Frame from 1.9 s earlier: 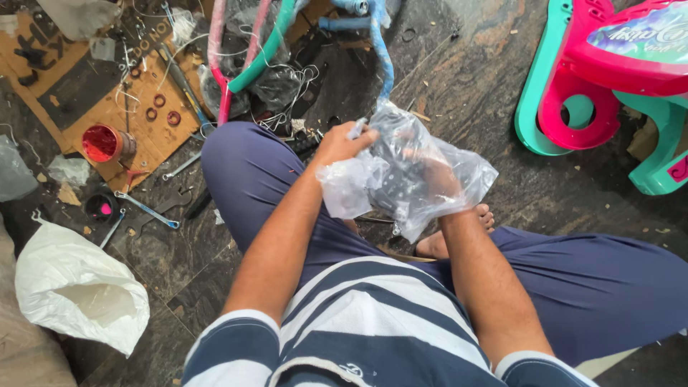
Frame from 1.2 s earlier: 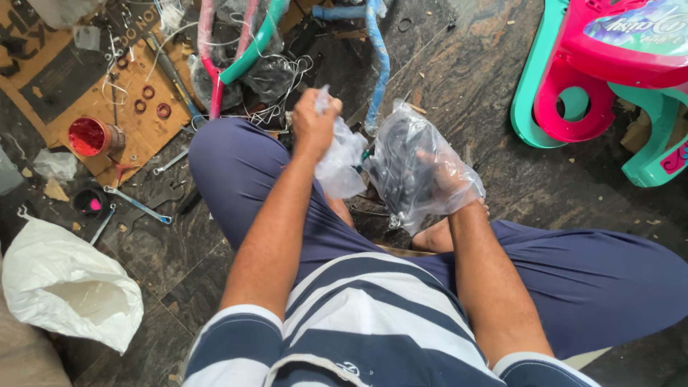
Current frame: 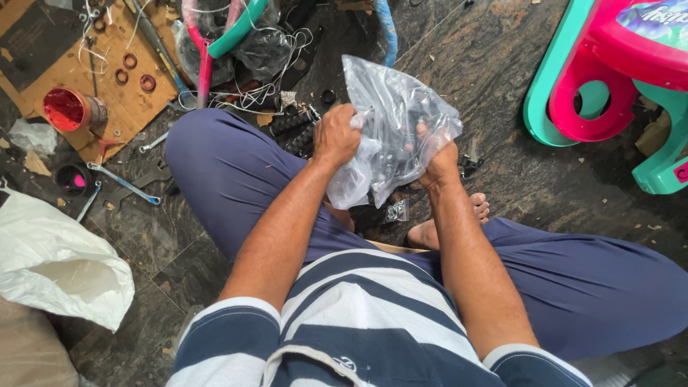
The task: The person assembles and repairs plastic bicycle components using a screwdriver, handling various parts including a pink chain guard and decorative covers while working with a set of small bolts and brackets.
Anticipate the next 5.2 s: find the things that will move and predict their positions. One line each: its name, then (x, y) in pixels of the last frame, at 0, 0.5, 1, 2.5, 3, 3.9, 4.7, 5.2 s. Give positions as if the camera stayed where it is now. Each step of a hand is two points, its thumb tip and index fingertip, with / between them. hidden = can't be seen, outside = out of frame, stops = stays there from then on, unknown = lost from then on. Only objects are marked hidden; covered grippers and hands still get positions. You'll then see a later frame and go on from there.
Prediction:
large clear plastic parts bag: (392, 127) (396, 127) (391, 123) (403, 143) (372, 146) (282, 135) (249, 177) (234, 179)
brake levers with coiled cable: hidden hidden hidden hidden (435, 132) (432, 99) (427, 91) (432, 106)
left hand: (354, 123)/(353, 121) (367, 124)/(358, 123) (330, 103)/(321, 110) (378, 143)/(387, 142) (360, 144)/(342, 140) (262, 124)/(208, 75) (241, 182)/(204, 163) (236, 180)/(206, 160)
right hand: (422, 125)/(422, 119) (426, 123)/(426, 118) (430, 125)/(424, 122) (446, 134)/(445, 135) (431, 133)/(429, 136) (447, 121)/(453, 112) (413, 66)/(428, 50) (431, 49)/(432, 46)

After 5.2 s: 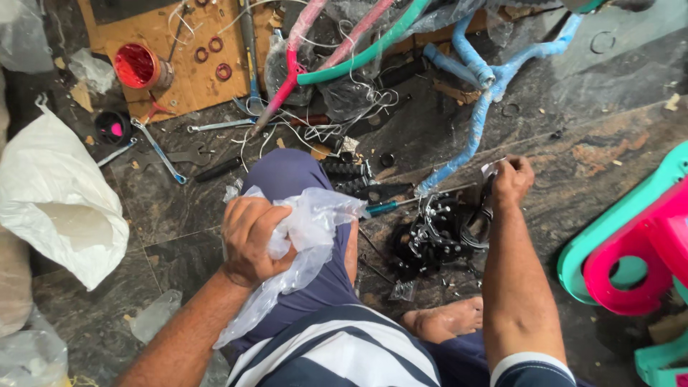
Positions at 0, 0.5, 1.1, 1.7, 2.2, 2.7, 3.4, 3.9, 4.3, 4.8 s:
large clear plastic parts bag: (301, 236) (361, 244) (335, 248) (379, 249) (381, 228) (387, 217) (371, 232) (322, 229) (350, 217) (349, 210)
white sack: (60, 199) (60, 199) (60, 199) (60, 199) (60, 199) (60, 199) (60, 199) (60, 199) (60, 199) (99, 228)
small clear plastic wrapper scraps: (232, 191) (232, 191) (232, 191) (251, 195) (267, 184) (268, 186) (268, 183) hidden hidden hidden
left hand: (301, 237)/(284, 209) (371, 197)/(363, 184) (355, 265)/(356, 230) (268, 193)/(243, 185) (270, 189)/(266, 189) (273, 187)/(271, 181) (279, 189)/(277, 187) (318, 250)/(310, 231) (265, 255)/(262, 229) (123, 255)/(104, 259)
right hand: (503, 162)/(504, 159) (368, 235)/(383, 198) (308, 302)/(339, 224) (378, 258)/(372, 243) (384, 249)/(372, 229) (382, 228)/(377, 219) (367, 245)/(359, 230) (309, 244)/(324, 206) (339, 218)/(356, 193) (349, 224)/(355, 208)

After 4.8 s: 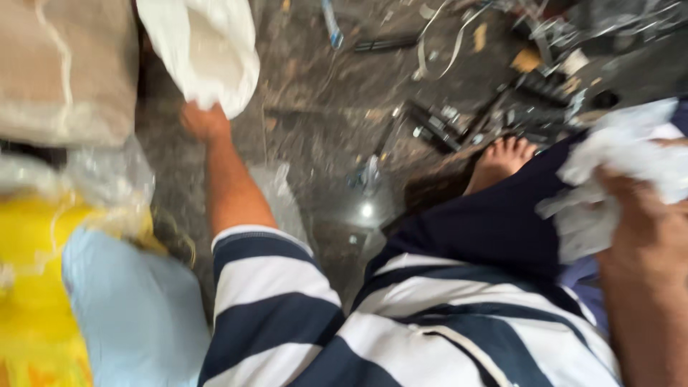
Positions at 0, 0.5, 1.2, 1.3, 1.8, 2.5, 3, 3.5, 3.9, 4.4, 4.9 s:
large clear plastic parts bag: (613, 167) (589, 153) hidden hidden hidden hidden hidden hidden hidden hidden hidden
white sack: (204, 52) (303, 81) (466, 199) (471, 175) (447, 178) (477, 148) (470, 160) (471, 162) (466, 122) (432, 157) (423, 174)
small clear plastic bag: (277, 199) (277, 199) (277, 199) (277, 199) (277, 199) (296, 193) (367, 214) (312, 148) (402, 182) (432, 119) (297, 137)
left hand: (213, 96)/(193, 92) (250, 81)/(262, 63) outside (421, 300)/(447, 276) (338, 206)/(350, 165) (298, 191)/(279, 185) (370, 224)/(385, 193) (300, 165)/(296, 147) (467, 176)/(484, 152) (501, 166)/(513, 156) (395, 198)/(395, 182)
right hand: (597, 184)/(630, 168) (557, 208)/(578, 173) (404, 185)/(397, 143) (405, 193)/(402, 146) (513, 171)/(507, 154) (564, 159)/(576, 141) (560, 172)/(562, 156) (534, 164)/(554, 142) (539, 161)/(545, 146) (486, 188)/(494, 175) (504, 181)/(515, 169)

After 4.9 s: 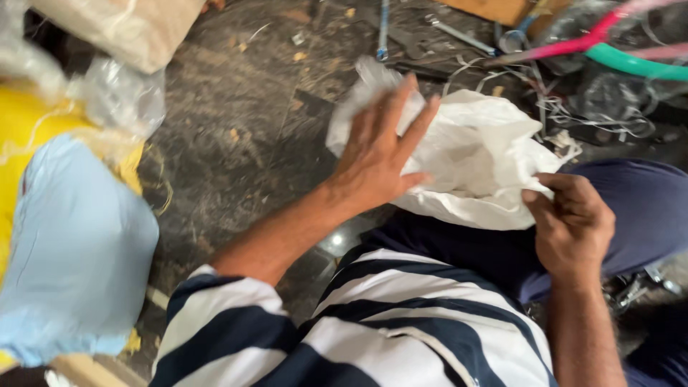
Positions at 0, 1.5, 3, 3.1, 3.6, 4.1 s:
white sack: (473, 159) (316, 100) (324, 96) stops
left hand: (441, 176)/(442, 163) (293, 59)/(282, 65) outside outside (445, 42)/(442, 37) (455, 48)/(460, 31)
right hand: (525, 194)/(536, 185) (587, 248)/(595, 242) (552, 230)/(565, 223) (550, 238)/(561, 232) (524, 252)/(531, 247) (518, 249)/(525, 246)

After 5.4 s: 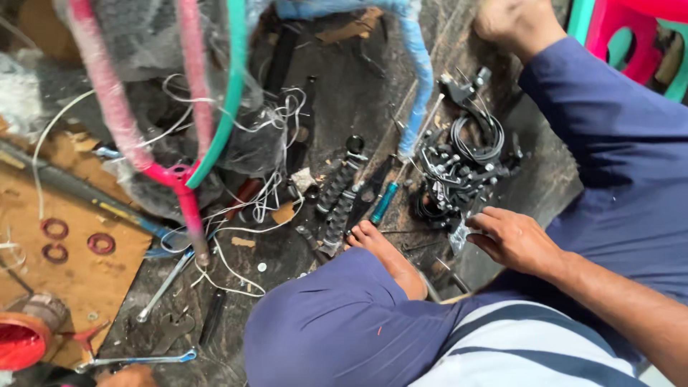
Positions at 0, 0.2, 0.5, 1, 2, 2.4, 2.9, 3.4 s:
black caliper brake: (451, 172) (451, 172) (451, 172) (451, 172) (468, 172) (565, 190) (511, 154) (524, 161)
left hand: (197, 216)/(176, 212) (197, 223)/(178, 220) (185, 256)/(169, 257) outside (477, 183)/(459, 174) (576, 225)/(551, 195) (486, 164)/(487, 177) (534, 202)/(551, 161)
right hand: (470, 238)/(470, 224) (469, 239)/(471, 225) (471, 197)/(476, 185) (469, 298)/(468, 284) (487, 167)/(482, 162) (598, 125)/(565, 158) (570, 162)/(539, 152) (574, 162)/(546, 145)

